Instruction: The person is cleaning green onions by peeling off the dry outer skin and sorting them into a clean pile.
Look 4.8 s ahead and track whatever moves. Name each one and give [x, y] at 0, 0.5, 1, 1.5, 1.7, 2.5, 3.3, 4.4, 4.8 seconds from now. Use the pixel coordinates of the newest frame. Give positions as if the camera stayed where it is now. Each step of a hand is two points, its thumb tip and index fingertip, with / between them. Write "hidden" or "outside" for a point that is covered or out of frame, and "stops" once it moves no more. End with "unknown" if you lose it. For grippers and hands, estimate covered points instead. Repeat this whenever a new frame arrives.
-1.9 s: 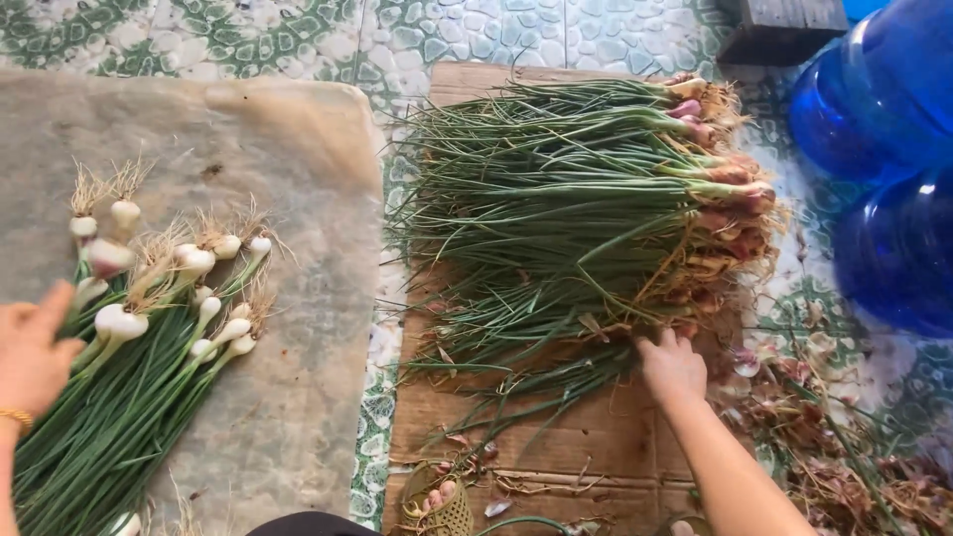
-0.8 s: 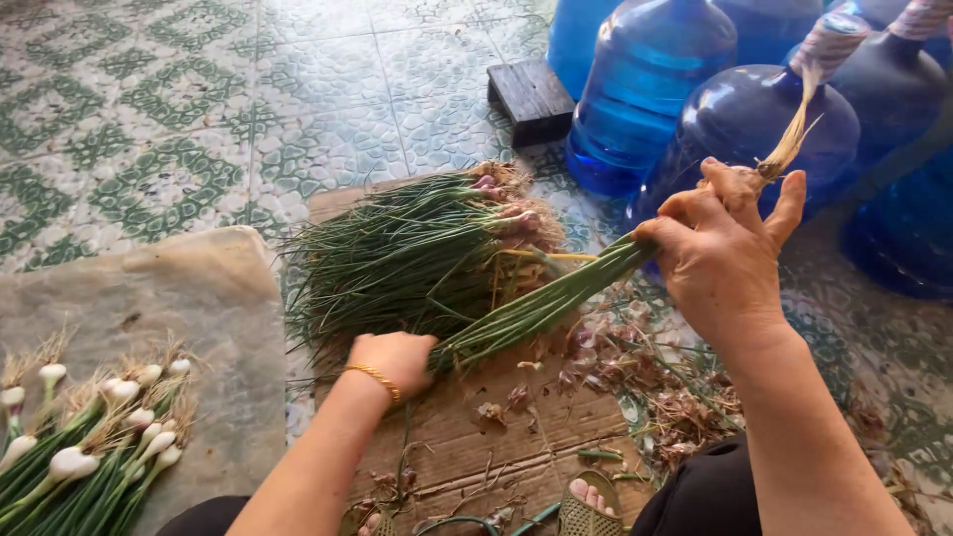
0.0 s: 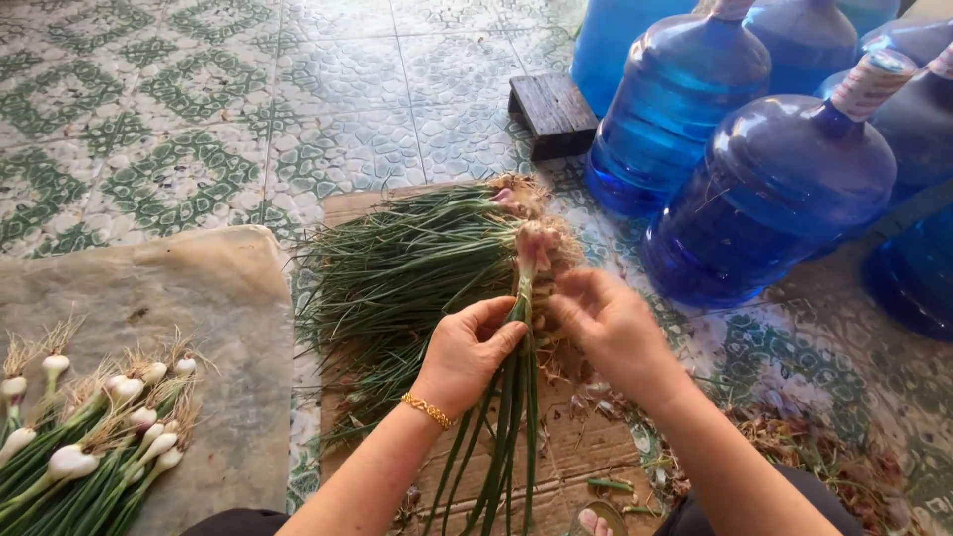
green onion with round bulb: [520, 335] [503, 331] [509, 346] [467, 340] [482, 344] [541, 323] [565, 308] [461, 325] [456, 331]
left hand: [526, 331]/[520, 303] [505, 348]/[510, 314] [528, 344]/[527, 316] [472, 323]/[481, 299] [494, 329]/[500, 296] [541, 355]/[520, 331] [444, 295]/[445, 286] [473, 292]/[467, 279] [464, 288]/[462, 275]
right hand: [544, 304]/[553, 284] [539, 318]/[536, 322] [541, 331]/[525, 333] [796, 318]/[793, 346] [645, 342]/[665, 310] [570, 256]/[595, 255] [627, 245]/[646, 230] [525, 304]/[528, 280] [490, 333]/[484, 338]

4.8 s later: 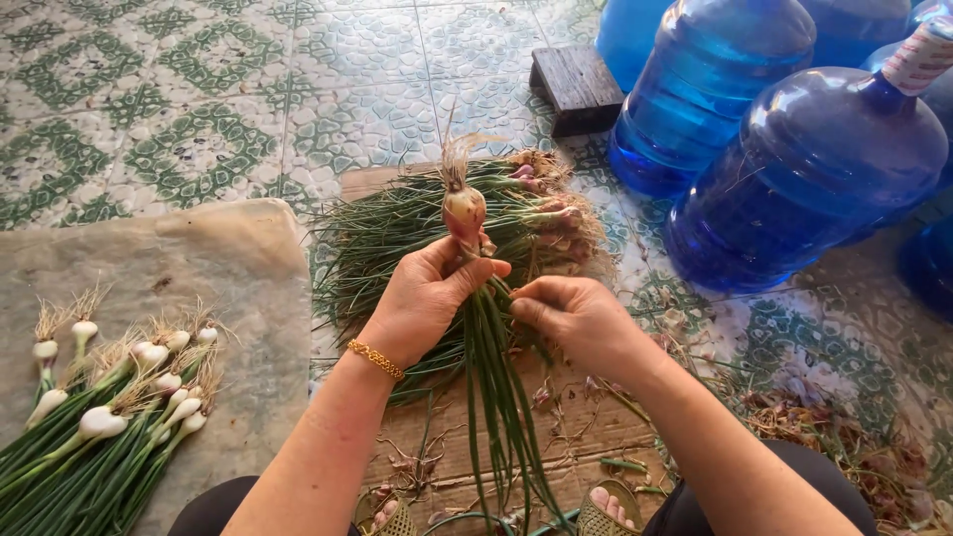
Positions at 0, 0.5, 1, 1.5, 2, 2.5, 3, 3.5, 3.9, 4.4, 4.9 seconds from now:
green onion with round bulb: [479, 305] [487, 315] [505, 339] [500, 348] [517, 340] [509, 335] [511, 343] [503, 350] [507, 359] [521, 333] [508, 321]
left hand: [490, 261]/[489, 248] [496, 286]/[504, 248] [521, 325]/[523, 280] [516, 325]/[522, 287] [528, 316]/[529, 272] [525, 308]/[523, 266] [536, 326]/[525, 273] [540, 329]/[524, 295] [534, 343]/[512, 273] [550, 336]/[545, 303] [511, 297]/[529, 277]
right hand: [515, 309]/[508, 313] [583, 232]/[572, 239] [542, 287]/[560, 273] [638, 239]/[651, 241] [549, 288]/[553, 295] [560, 294]/[556, 281] [543, 286]/[552, 304] [594, 277]/[586, 252] [527, 290]/[539, 298] [656, 220]/[652, 231] [730, 193]/[686, 207]

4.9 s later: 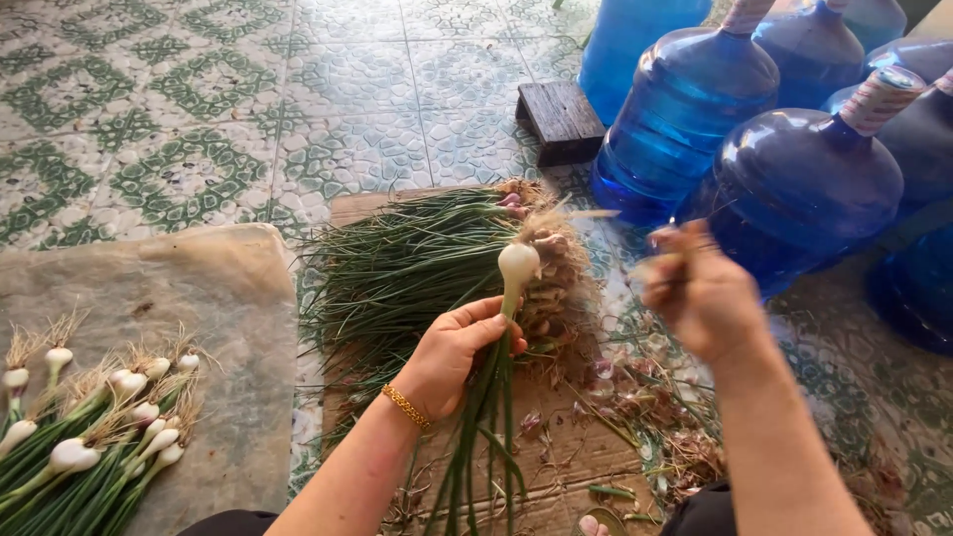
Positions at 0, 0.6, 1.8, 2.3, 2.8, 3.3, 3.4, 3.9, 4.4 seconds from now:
green onion with round bulb: [497, 345] [516, 370] [437, 285] [365, 258] [355, 285] [325, 254] [323, 255] [343, 246] [304, 233]
left hand: [500, 322]/[518, 302] [513, 353]/[540, 336] [417, 233]/[442, 208] [327, 216]/[328, 174] [307, 233]/[326, 166] [240, 191]/[233, 137] [242, 196]/[235, 140] [275, 197]/[265, 146] [213, 178]/[186, 127]
right hand: [706, 223]/[666, 236] [536, 324]/[527, 323] [792, 308]/[780, 304] [676, 335]/[660, 289] [480, 340]/[490, 363] [552, 389]/[542, 372] [552, 395]/[543, 377] [420, 461]/[430, 398] [376, 421]/[413, 360]

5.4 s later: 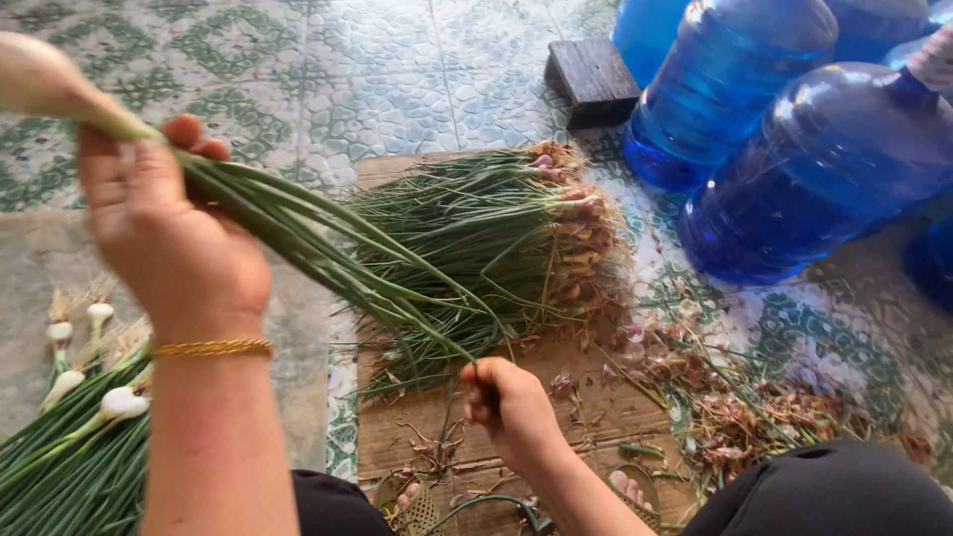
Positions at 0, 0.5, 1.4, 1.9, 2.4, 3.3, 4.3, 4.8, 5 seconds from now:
green onion with round bulb: [253, 201] hidden hidden [122, 408] stops
green onion with oval bulb: hidden hidden [622, 282] [685, 274] [578, 321] [528, 256] [556, 322] [544, 314] [519, 307]
right hand: [483, 366]/[467, 379] [588, 361]/[591, 348] [725, 308]/[726, 304] [775, 315]/[775, 305] [612, 282]/[610, 275] [633, 265]/[618, 260] [586, 272]/[587, 288] [695, 236]/[680, 243] [725, 281]/[731, 291]

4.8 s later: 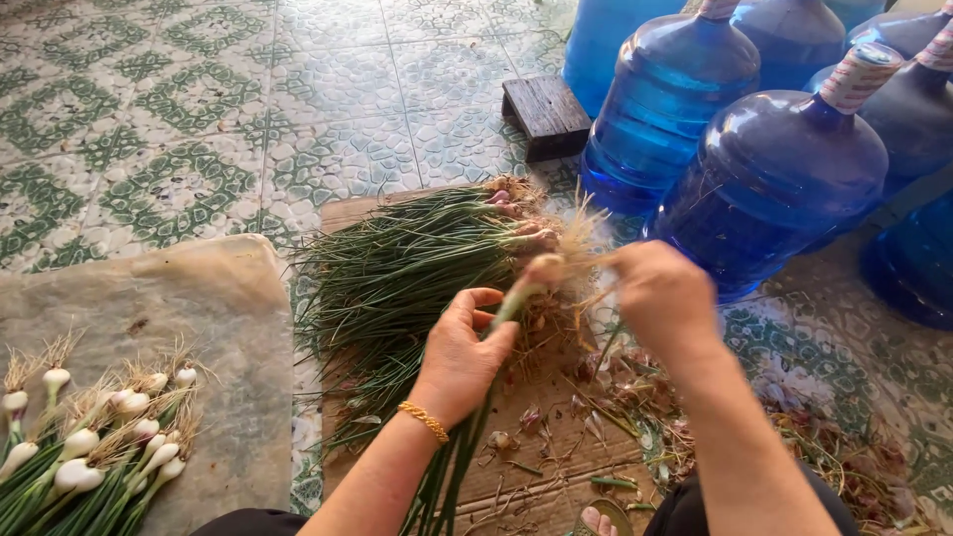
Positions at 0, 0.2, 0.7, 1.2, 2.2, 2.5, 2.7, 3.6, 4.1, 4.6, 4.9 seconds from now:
green onion with oval bulb: [488, 350] [461, 345] [479, 358] [467, 370] [477, 363] [460, 356] [476, 349] [472, 354] [500, 378] stops
left hand: [507, 327]/[496, 302] [481, 328]/[475, 303] [505, 357]/[492, 306] [500, 359]/[494, 294] [513, 350]/[527, 299] [496, 350]/[493, 299] [503, 346]/[491, 302] [498, 353]/[490, 316] [522, 372]/[520, 322] stops
right hand: [631, 261]/[619, 268] [668, 303]/[677, 312] [527, 317]/[514, 293] [542, 294]/[550, 292] [580, 274]/[568, 279] [723, 240]/[710, 232] [629, 286]/[621, 278] [629, 261]/[620, 250] [562, 303]/[552, 281] [550, 316]/[544, 278] [548, 315]/[542, 291]

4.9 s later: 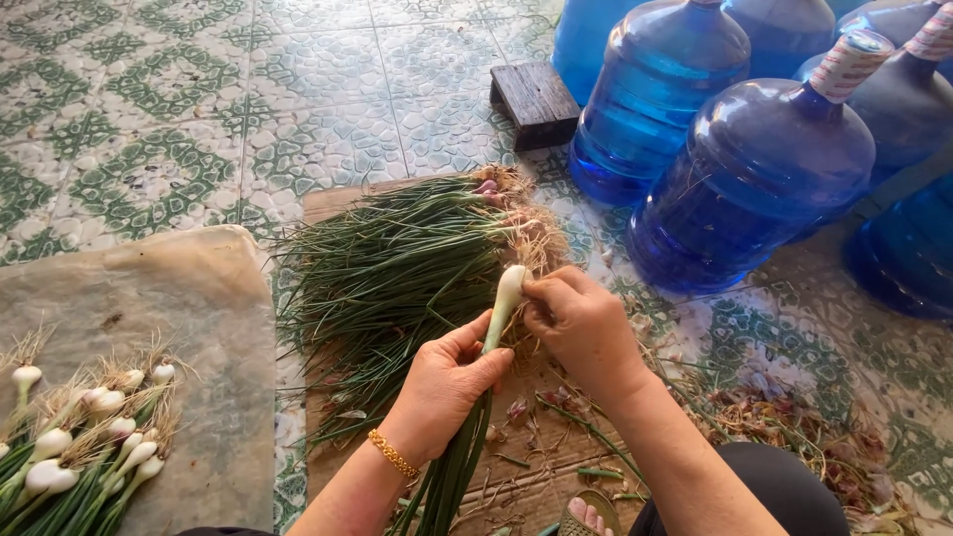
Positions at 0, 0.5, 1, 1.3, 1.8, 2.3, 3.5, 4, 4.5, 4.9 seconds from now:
green onion with oval bulb: [482, 372] [478, 367] [463, 353] [452, 353] [323, 267] [184, 241] [46, 297] [70, 406] [83, 465] [73, 458]
green onion with dry brown skin: hidden hidden hidden hidden hidden hidden hidden [455, 279] [467, 249] [465, 261]
left hand: [505, 361]/[504, 315] [500, 356]/[495, 311] [490, 352]/[490, 300] [486, 339]/[506, 303] [336, 218]/[320, 179] [101, 176]/[92, 135] outside unknown
right hand: [535, 309]/[529, 284] [552, 284]/[549, 262] [648, 238]/[635, 224] [561, 280]/[554, 265] [882, 237]/[863, 238] [700, 304]/[723, 328] [358, 375]/[349, 375] [560, 292]/[560, 280] [541, 229]/[537, 225] [519, 243]/[511, 225]

